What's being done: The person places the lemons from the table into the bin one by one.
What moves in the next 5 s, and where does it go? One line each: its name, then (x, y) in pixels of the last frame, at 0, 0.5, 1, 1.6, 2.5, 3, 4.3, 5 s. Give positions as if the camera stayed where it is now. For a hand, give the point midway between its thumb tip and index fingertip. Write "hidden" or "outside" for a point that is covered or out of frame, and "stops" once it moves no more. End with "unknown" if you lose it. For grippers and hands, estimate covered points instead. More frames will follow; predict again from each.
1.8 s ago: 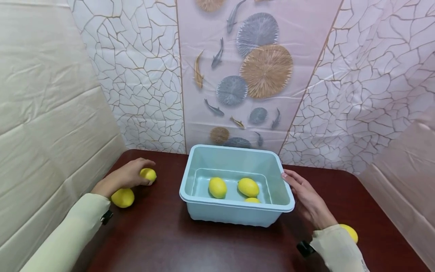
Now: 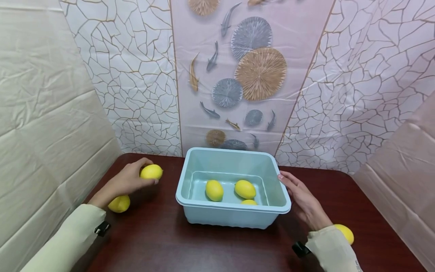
yellow lemon: (152, 173) (165, 160) (180, 161) (201, 170) (203, 191) (218, 196) stops
left hand: (161, 172) (176, 160) (191, 161) (211, 171) (213, 175) (206, 166) (189, 163) (190, 167)

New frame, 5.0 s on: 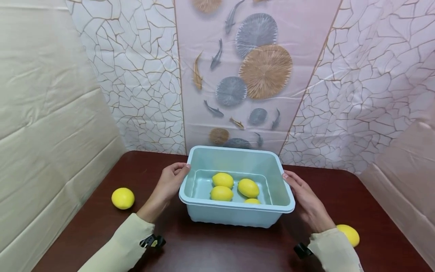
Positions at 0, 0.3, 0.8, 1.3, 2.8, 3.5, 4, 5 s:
yellow lemon: (347, 236) (347, 236) (347, 236) (343, 237) (336, 225) (318, 192) (291, 174) (269, 175)
right hand: (283, 171) (283, 173) (310, 191) (330, 230) (331, 223) (313, 190) (287, 172) (268, 176)

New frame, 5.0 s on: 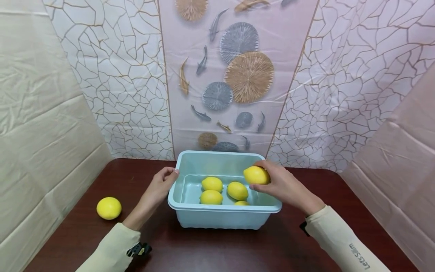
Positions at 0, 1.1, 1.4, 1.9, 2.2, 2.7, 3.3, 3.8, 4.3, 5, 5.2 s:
yellow lemon: (256, 176) (248, 177) (248, 181) (243, 199) stops
yellow lemon: (109, 208) (109, 208) (109, 208) (109, 208) (109, 208) (109, 208) (109, 208) (109, 208) (110, 208) (117, 192) (122, 185)
left hand: (184, 171) (184, 171) (184, 171) (183, 171) (184, 171) (184, 171) (183, 171) (159, 179) (123, 208) (133, 191) (136, 184)
right hand: (255, 177) (247, 177) (249, 175) (253, 172) (257, 169) (269, 169) (272, 174) (270, 175) stops

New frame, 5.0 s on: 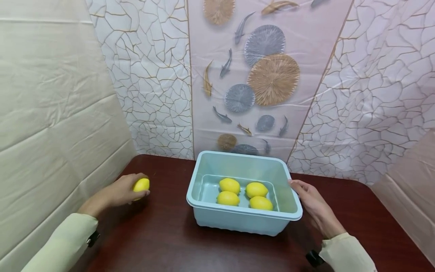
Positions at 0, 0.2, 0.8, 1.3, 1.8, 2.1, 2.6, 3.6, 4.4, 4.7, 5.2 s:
yellow lemon: (141, 186) (146, 180) (166, 164) (183, 161) (193, 162) (198, 164) (203, 166) (209, 167) (212, 170) (211, 170) (220, 201)
left hand: (155, 186) (158, 180) (175, 164) (191, 162) (200, 163) (205, 164) (210, 167) (215, 169) (219, 172) (219, 169) (211, 165)

